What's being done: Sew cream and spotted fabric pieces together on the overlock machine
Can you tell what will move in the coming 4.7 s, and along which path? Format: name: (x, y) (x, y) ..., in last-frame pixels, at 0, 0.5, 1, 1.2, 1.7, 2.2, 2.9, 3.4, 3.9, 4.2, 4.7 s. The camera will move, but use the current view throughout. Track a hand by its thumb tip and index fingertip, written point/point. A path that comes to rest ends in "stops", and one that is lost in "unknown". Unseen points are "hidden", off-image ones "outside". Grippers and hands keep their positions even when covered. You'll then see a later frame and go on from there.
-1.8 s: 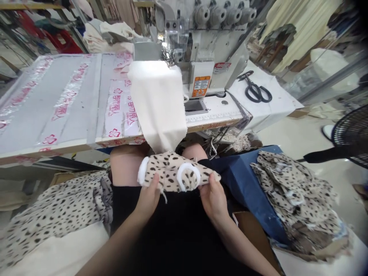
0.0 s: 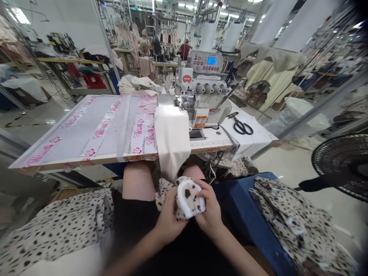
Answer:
spotted fabric piece with white-trimmed ears: (183, 196) (178, 185) (156, 183) (157, 151) (165, 141) (169, 137) (172, 135) (174, 134) (178, 135) (176, 140) (176, 139)
left hand: (186, 211)/(182, 187) (133, 191)/(140, 180) unknown
right hand: (195, 204)/(197, 196) (214, 187)/(216, 182) (203, 186)/(200, 185) (188, 177)/(183, 174) (181, 145)/(180, 146) (180, 152)/(187, 157) (184, 144)/(187, 151) (183, 143)/(189, 149) (181, 145)/(186, 152) (179, 146)/(183, 153) (181, 142)/(186, 149)

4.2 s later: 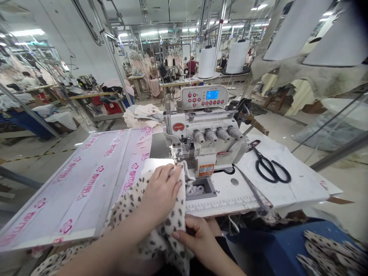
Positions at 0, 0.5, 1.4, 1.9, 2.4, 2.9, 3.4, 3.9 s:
spotted fabric piece with white-trimmed ears: (166, 227) (166, 224) (165, 210) (156, 206) (153, 195) (152, 189) (144, 168) (148, 203)
cream fabric piece: (151, 165) (151, 165) hidden hidden hidden (178, 242) (170, 222) (176, 234)
left hand: (179, 182)/(182, 166) (181, 178)/(183, 163) (166, 163)/(168, 166) (166, 146)/(167, 146) (161, 124)/(162, 117) (118, 199)/(121, 193) (136, 212)/(129, 196) outside
right hand: (172, 234)/(179, 240) (175, 226)/(184, 234) (187, 245)/(198, 258) (185, 213)/(198, 222) (181, 184)/(187, 188) (180, 220)/(173, 215) (170, 254)/(169, 239) outside/(148, 271)

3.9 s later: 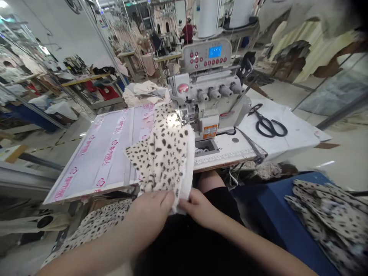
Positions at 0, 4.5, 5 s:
spotted fabric piece with white-trimmed ears: (163, 153) (176, 135) (183, 139)
cream fabric piece: (187, 172) (193, 145) (193, 141)
left hand: (159, 205)/(171, 202) (167, 140)/(166, 134) (178, 130)/(180, 131)
right hand: (175, 200)/(170, 195) (194, 164)/(189, 165) (201, 155)/(193, 159)

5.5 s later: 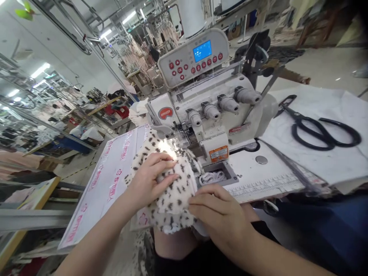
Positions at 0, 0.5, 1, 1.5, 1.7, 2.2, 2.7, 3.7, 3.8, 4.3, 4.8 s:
spotted fabric piece with white-trimmed ears: (171, 184) (156, 157) (156, 179) (154, 162) (154, 163) (155, 164) (148, 154) (147, 158) (147, 159) (148, 152) (149, 151)
cream fabric piece: (194, 192) (192, 219) (189, 211) (190, 207) (192, 216) (193, 220) (192, 212) (189, 201) (188, 201) (188, 213) (188, 210)
left hand: (175, 175)/(177, 167) (174, 178)/(178, 170) (170, 155)/(171, 155) (156, 207)/(161, 198) (165, 210)/(170, 197) (174, 209)/(185, 202) (177, 187)/(181, 178) (148, 187)/(151, 175) (142, 182)/(147, 180) (177, 192)/(165, 162) (174, 179)/(183, 168)
right hand: (194, 209)/(186, 212) (193, 195)/(182, 200) (192, 172)/(180, 173) (184, 198)/(183, 195) (182, 199)/(182, 202) (187, 202)/(187, 208) (187, 180)/(191, 187) (188, 195)/(185, 193) (188, 195)/(187, 194) (180, 199)/(176, 191) (183, 200)/(177, 190)

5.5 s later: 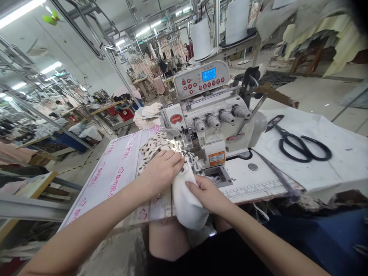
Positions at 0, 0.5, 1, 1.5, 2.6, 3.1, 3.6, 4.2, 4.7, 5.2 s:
spotted fabric piece with white-trimmed ears: (155, 147) (161, 155) (160, 153) (153, 151) (159, 154) (158, 159) (154, 173) (163, 178) (161, 169) (169, 188)
cream fabric piece: (187, 199) (184, 197) (185, 201) (187, 201) (185, 193) (182, 200) (191, 216) (205, 241) (194, 207) (204, 247)
left hand: (179, 168)/(184, 161) (159, 176)/(165, 176) (177, 174)/(183, 168) (182, 164)/(185, 161) (159, 180)/(163, 173) (153, 186)/(154, 184) (161, 222)/(164, 218) (184, 231)/(199, 213) (183, 201)/(190, 190) (188, 251)/(197, 245)
right hand: (187, 183)/(185, 188) (180, 196)/(178, 192) (186, 194)/(180, 194) (189, 184)/(190, 191) (187, 188)/(186, 190) (177, 202)/(175, 196) unknown

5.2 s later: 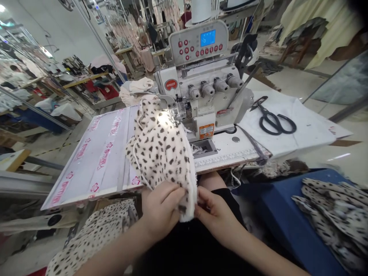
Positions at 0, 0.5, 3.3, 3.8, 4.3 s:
spotted fabric piece with white-trimmed ears: (162, 152) (164, 154) (152, 143) (149, 123) (145, 123)
cream fabric piece: (192, 193) (197, 196) (174, 176) (160, 149) (161, 143)
left hand: (179, 197)/(186, 192) (181, 207)/(194, 204) unknown
right hand: (188, 204)/(189, 205) (198, 206)/(200, 229) (200, 170)/(190, 176) (190, 144)/(183, 148) (186, 138)/(179, 139)

